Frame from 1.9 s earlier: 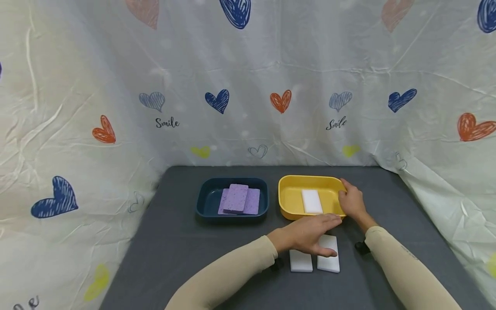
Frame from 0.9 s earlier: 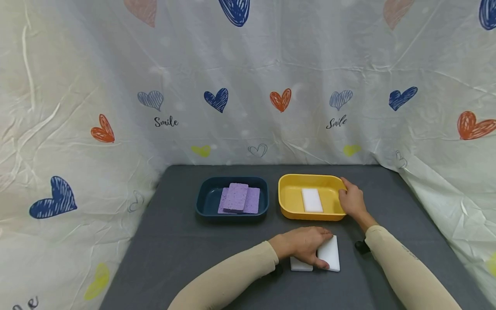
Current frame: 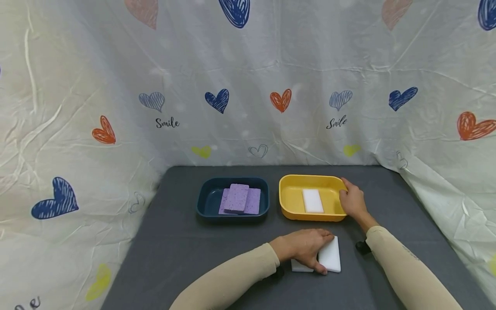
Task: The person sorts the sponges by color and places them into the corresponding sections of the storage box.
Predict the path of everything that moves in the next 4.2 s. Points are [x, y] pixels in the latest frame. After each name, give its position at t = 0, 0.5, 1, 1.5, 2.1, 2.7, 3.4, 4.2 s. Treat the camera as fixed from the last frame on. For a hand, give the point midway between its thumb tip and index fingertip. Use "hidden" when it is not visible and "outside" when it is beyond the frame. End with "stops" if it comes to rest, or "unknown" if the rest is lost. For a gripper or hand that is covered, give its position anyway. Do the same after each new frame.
white rectangular sponge: [330, 254] [330, 254] [330, 247] [325, 235] [314, 216] [303, 199] [298, 193] [298, 197]

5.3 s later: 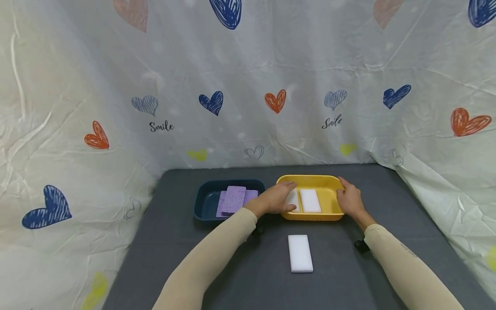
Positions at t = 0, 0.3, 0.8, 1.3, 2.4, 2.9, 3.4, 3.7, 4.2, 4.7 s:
left hand: [281, 194] [283, 193] [286, 196] [287, 205] [295, 236] [292, 248] stops

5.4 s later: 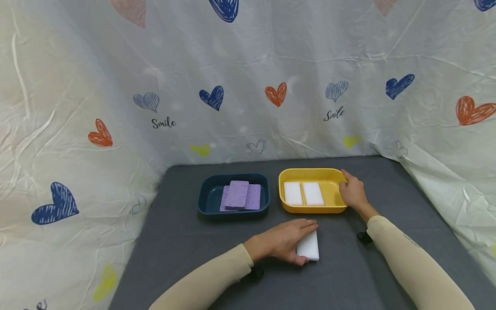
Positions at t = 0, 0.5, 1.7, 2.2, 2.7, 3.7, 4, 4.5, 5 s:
white rectangular sponge: [308, 244] [310, 232] [298, 195] [298, 189] [299, 188] [304, 192] stops
left hand: [297, 239] [298, 229] [287, 193] [287, 186] [289, 185] [292, 189] [293, 189] [295, 189] [292, 184]

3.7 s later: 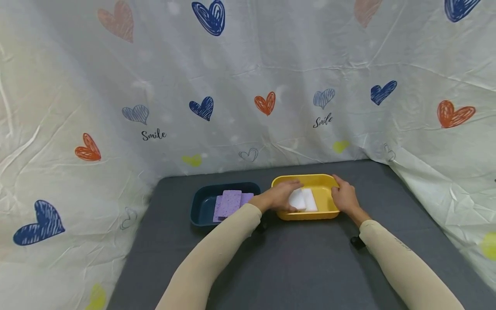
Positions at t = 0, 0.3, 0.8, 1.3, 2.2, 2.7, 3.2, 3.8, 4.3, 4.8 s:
left hand: [285, 195] [286, 196] [288, 195] [285, 191] [270, 183] [240, 177] [200, 174] [165, 183] [166, 196] [166, 198]
right hand: [317, 179] [317, 179] [317, 179] [317, 179] [313, 178] [313, 173] [319, 167] [327, 174] [332, 182] [331, 185]

